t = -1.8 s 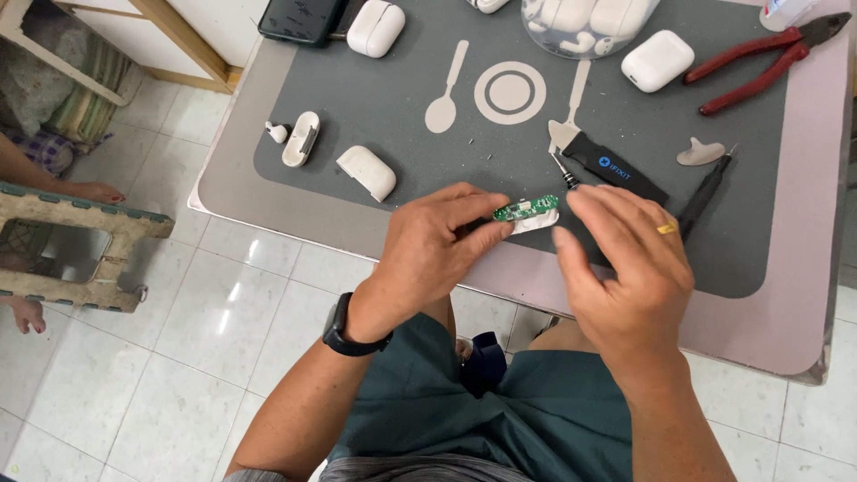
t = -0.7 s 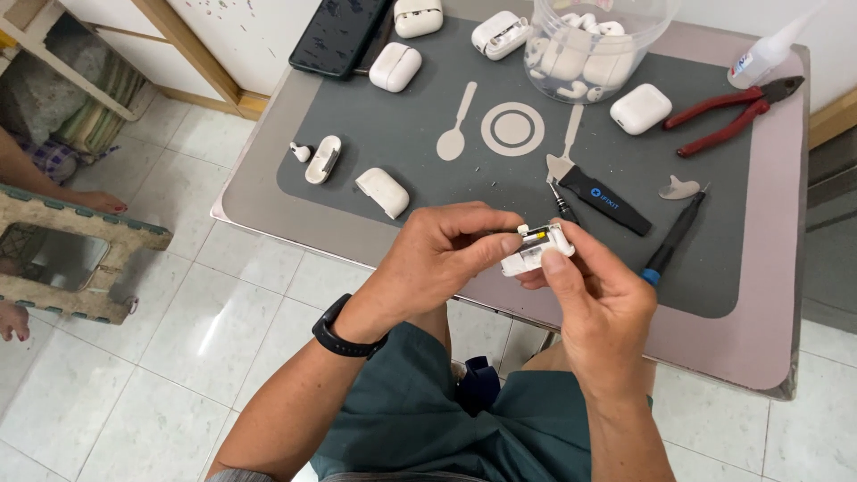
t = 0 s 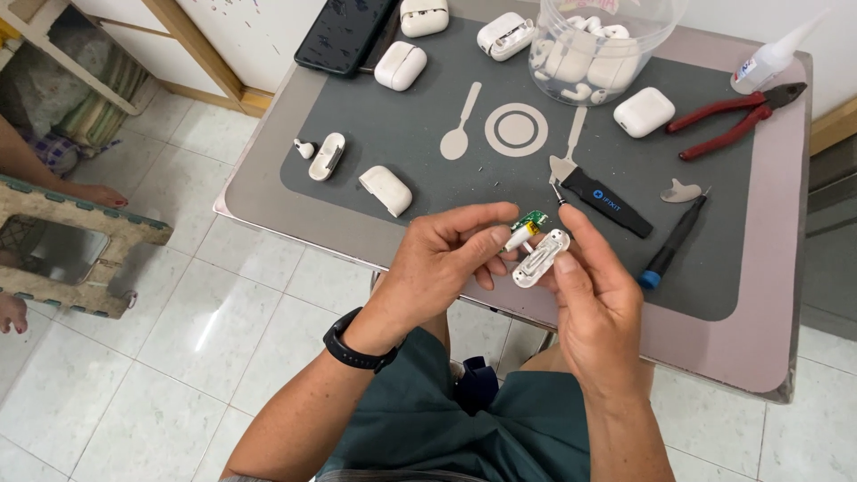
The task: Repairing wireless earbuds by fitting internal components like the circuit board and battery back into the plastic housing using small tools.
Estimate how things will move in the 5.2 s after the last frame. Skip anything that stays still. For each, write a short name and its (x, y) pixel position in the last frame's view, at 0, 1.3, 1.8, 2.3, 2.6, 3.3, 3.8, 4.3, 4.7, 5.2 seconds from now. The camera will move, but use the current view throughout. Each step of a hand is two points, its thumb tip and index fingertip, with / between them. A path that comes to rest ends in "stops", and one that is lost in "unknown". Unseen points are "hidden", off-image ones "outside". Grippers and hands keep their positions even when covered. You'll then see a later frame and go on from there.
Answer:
white earbud case insert with green circuit board: (537, 249) (527, 249) (526, 272) (511, 265) stops
small clear plastic piece: hidden (518, 240) (487, 239) (452, 268) (424, 304) outside outside outside outside outside
black iFixit pry tool with metal blade: (603, 199) (603, 199) (603, 199) (603, 199) (593, 182) outside outside outside outside outside
left hand: (501, 233)/(519, 211) (498, 250)/(502, 261) (485, 247)/(488, 254) (453, 280)/(450, 288) (422, 329)/(432, 286) outside outside outside outside outside/(389, 479)
right hand: (565, 260)/(568, 211) (548, 259)/(555, 226) (541, 291)/(554, 272) (609, 233)/(617, 204) (590, 205)/(604, 169) outside outside outside outside outside

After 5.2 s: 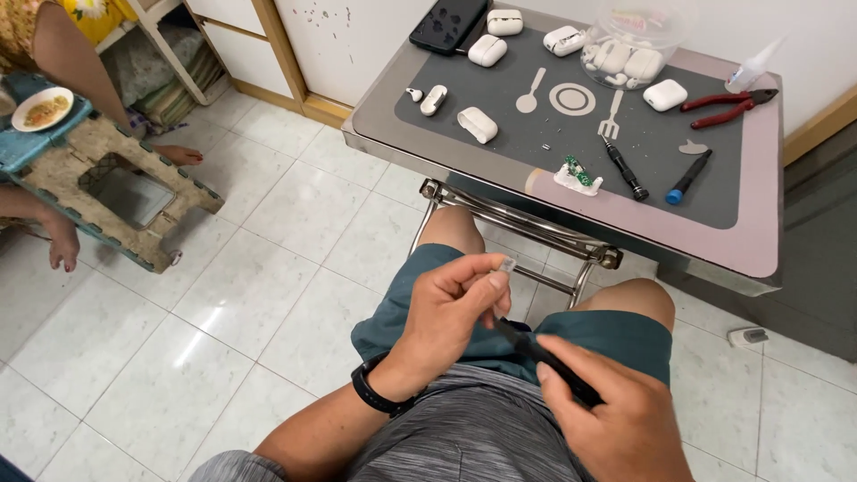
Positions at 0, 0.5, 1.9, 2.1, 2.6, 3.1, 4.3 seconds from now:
small clear plastic piece: (506, 268) (527, 281) (525, 294) (525, 294) (550, 308) (546, 300) (544, 293)
black iFixit pry tool with metal blade: (549, 361) (576, 359) (563, 410) (561, 410) (618, 378) (620, 366) (574, 398)
left hand: (500, 278)/(513, 264) (523, 293)/(535, 281) (522, 306)/(546, 294) (518, 307)/(540, 286) (530, 315)/(551, 304) (552, 320)/(561, 289) (535, 318)/(557, 291)
right hand: (547, 370)/(540, 344) (527, 345)/(523, 321) (546, 357)/(540, 325) (545, 344)/(542, 329) (560, 322)/(580, 310) (570, 319)/(593, 305) (571, 346)/(552, 328)

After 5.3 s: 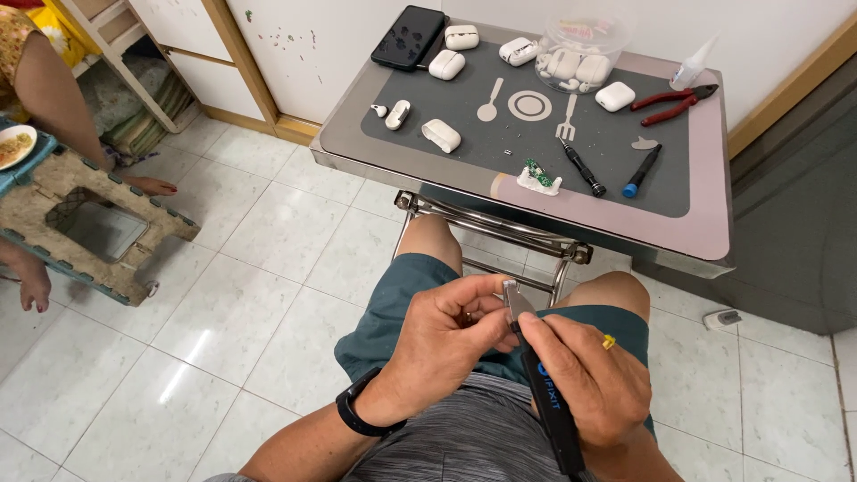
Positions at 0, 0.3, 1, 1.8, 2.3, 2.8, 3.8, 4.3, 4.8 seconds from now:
small clear plastic piece: (510, 289) (511, 290) (510, 294) (516, 297) (518, 301) (517, 305) (518, 308) (516, 322) (517, 323)
black iFixit pry tool with metal blade: (546, 388) (548, 387) (548, 399) (554, 398) (566, 402) (565, 401) (626, 396) (580, 414) (590, 418)
left hand: (508, 310)/(526, 289) (513, 311)/(526, 288) (508, 317)/(520, 291) (512, 318)/(526, 290) (516, 321)/(533, 297) (511, 324)/(530, 299) (510, 315)/(527, 306) (512, 311)/(528, 312) (515, 313)/(531, 317)
right hand: (540, 378)/(528, 319) (555, 357)/(528, 319) (540, 377)/(524, 330) (555, 358)/(533, 326) (549, 399)/(540, 328) (557, 367)/(540, 332) (586, 343)/(588, 329) (576, 382)/(547, 349) (561, 385)/(550, 349)

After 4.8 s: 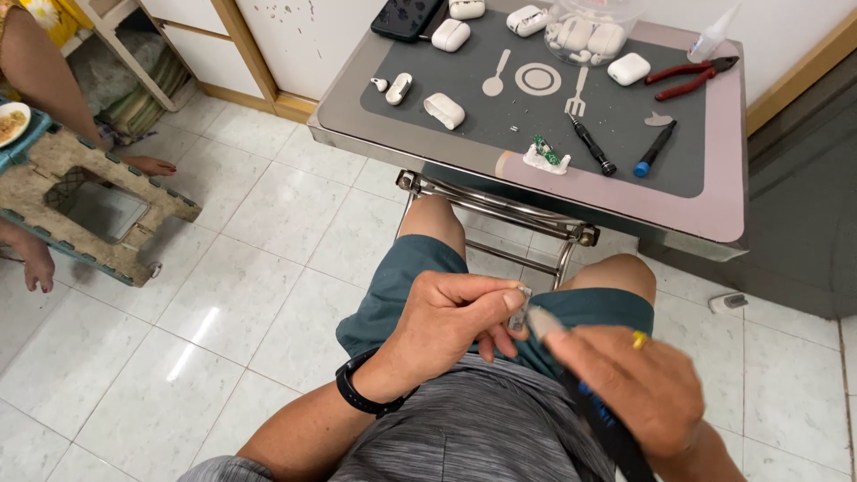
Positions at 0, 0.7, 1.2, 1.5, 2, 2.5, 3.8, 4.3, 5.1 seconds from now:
black iFixit pry tool with metal blade: (593, 404) (597, 404) (593, 409) (597, 405) (596, 401) (678, 377) (571, 399) (568, 405) (560, 404)
left hand: (518, 296)/(534, 300) (520, 299)/(536, 303) (521, 302)/(535, 304) (520, 299)/(536, 305) (521, 301)/(534, 304) (527, 305)/(535, 298) (523, 306)/(515, 292) stops
right hand: (564, 370)/(554, 333) (575, 410)/(557, 339) (573, 396)/(551, 345) (579, 401)/(552, 342) (576, 390)/(554, 341) (627, 325)/(641, 301) (558, 353)/(552, 324) (556, 362)/(546, 325) (549, 353)/(541, 326)

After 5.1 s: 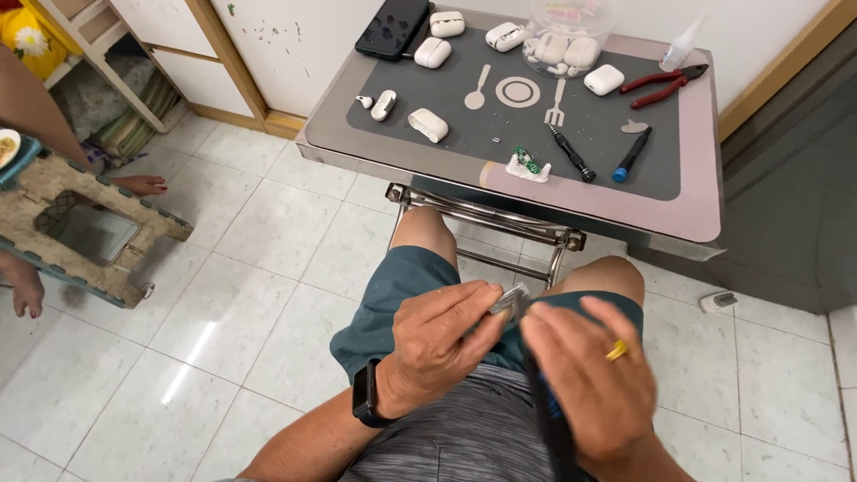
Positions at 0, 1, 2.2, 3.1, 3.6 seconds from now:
small clear plastic piece: (508, 300) (518, 301) (521, 303) (527, 308) (526, 308)
black iFixit pry tool with metal blade: (548, 402) (542, 411) (562, 412) (616, 387) (642, 352)
left hand: (503, 304)/(497, 292) (509, 308)/(504, 294) (512, 310)/(509, 294) (523, 322)/(515, 301) (522, 320)/(516, 303)
right hand: (535, 353)/(527, 327) (529, 363)/(521, 335) (547, 361)/(536, 336) (559, 338)/(563, 324) (572, 322)/(571, 307)

